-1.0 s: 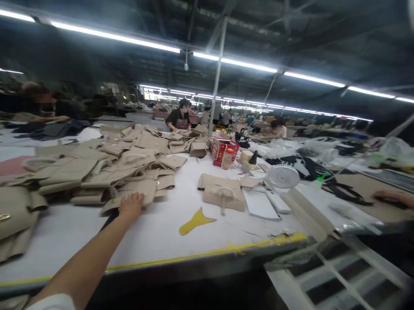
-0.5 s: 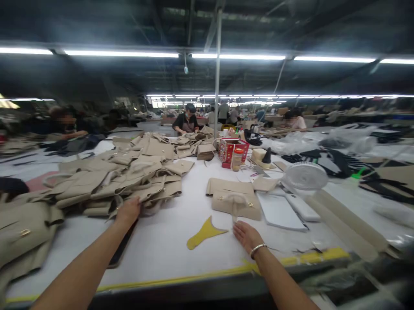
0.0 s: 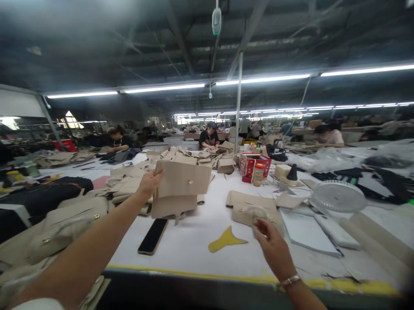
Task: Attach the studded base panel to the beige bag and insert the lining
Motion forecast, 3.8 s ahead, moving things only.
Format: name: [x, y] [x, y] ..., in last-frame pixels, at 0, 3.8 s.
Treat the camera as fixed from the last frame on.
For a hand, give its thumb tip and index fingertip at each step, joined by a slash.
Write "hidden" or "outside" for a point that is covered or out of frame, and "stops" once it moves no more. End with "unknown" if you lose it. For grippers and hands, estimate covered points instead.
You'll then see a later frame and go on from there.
beige handbag with handle: [180, 185] outside
left hand: [166, 170]/[166, 172] outside

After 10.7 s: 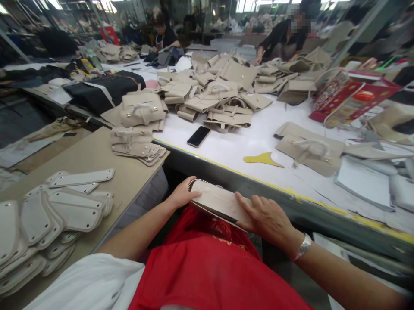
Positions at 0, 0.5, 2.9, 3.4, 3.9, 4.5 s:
beige handbag with handle: [215, 215] [216, 213] [231, 203] [226, 208] [224, 210] [224, 202]
beige lining with white base: [218, 201] [217, 201] [234, 204] [224, 203] stops
left hand: [200, 193]/[196, 178] [198, 191]/[202, 176] [231, 218]/[235, 211] [193, 186]/[186, 193] stops

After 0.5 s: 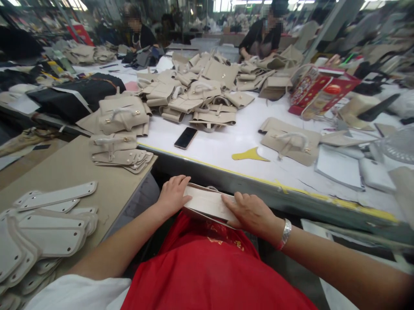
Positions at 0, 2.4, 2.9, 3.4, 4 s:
beige handbag with handle: [208, 215] [223, 202] [218, 208] [216, 210] [215, 202]
beige lining with white base: [208, 202] [225, 203] [216, 203] stops
left hand: [189, 194]/[191, 178] [223, 217]/[227, 210] [183, 190]/[177, 198] [184, 191]/[178, 199] [183, 190]/[178, 195]

